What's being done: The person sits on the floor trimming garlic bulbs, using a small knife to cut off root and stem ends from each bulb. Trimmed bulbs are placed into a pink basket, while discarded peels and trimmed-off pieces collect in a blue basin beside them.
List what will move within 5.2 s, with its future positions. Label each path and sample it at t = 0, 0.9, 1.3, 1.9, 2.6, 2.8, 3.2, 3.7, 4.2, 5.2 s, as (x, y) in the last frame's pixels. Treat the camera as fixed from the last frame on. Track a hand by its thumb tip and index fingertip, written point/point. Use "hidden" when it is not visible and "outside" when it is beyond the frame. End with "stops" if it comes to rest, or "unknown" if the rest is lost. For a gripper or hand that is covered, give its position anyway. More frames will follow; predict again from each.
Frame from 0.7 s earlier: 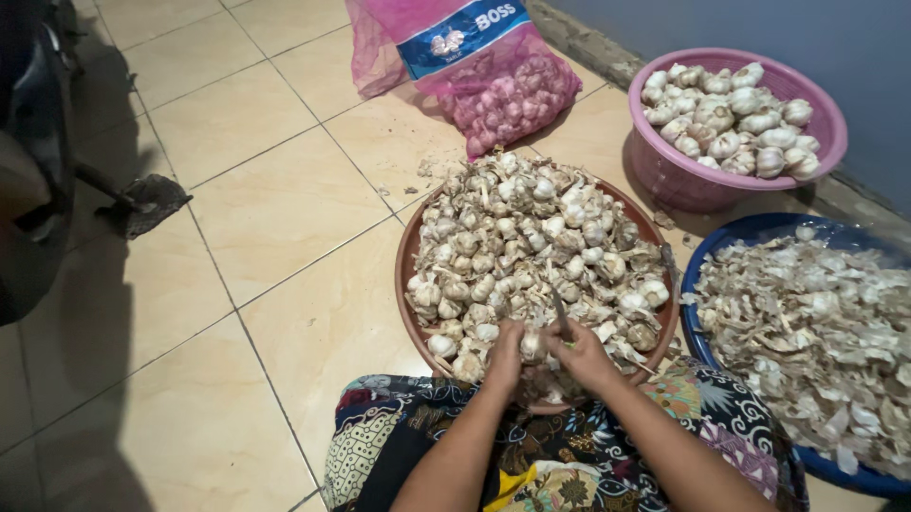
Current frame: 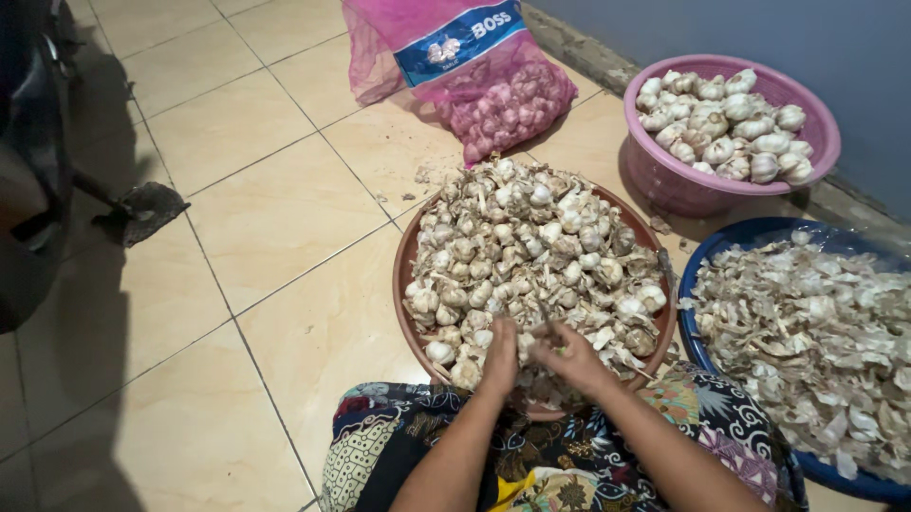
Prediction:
small knife: (548, 321) (563, 320) (571, 314) (569, 317) (548, 317) (548, 319) (527, 326) (531, 324) (526, 318) (550, 308)
white garlic bulb: (525, 346) (536, 338) (548, 348) (554, 353) (531, 338) (533, 336) (521, 340) (515, 334) (516, 334) (522, 325)
left hand: (509, 317)/(508, 307) (554, 357)/(532, 321) (555, 365)/(538, 328) (562, 367)/(552, 336) (544, 347)/(524, 324) (544, 346)/(529, 324) (508, 325)/(514, 318) (506, 325)/(503, 311) (520, 322)/(517, 311) (527, 328)/(521, 313)
right hand: (530, 346)/(532, 333) (545, 337)/(549, 327) (554, 323)/(548, 326) (557, 324)/(549, 332) (555, 340)/(544, 319) (559, 332)/(548, 314) (544, 345)/(532, 326) (542, 341)/(530, 319) (542, 339)/(528, 316) (557, 326)/(548, 305)

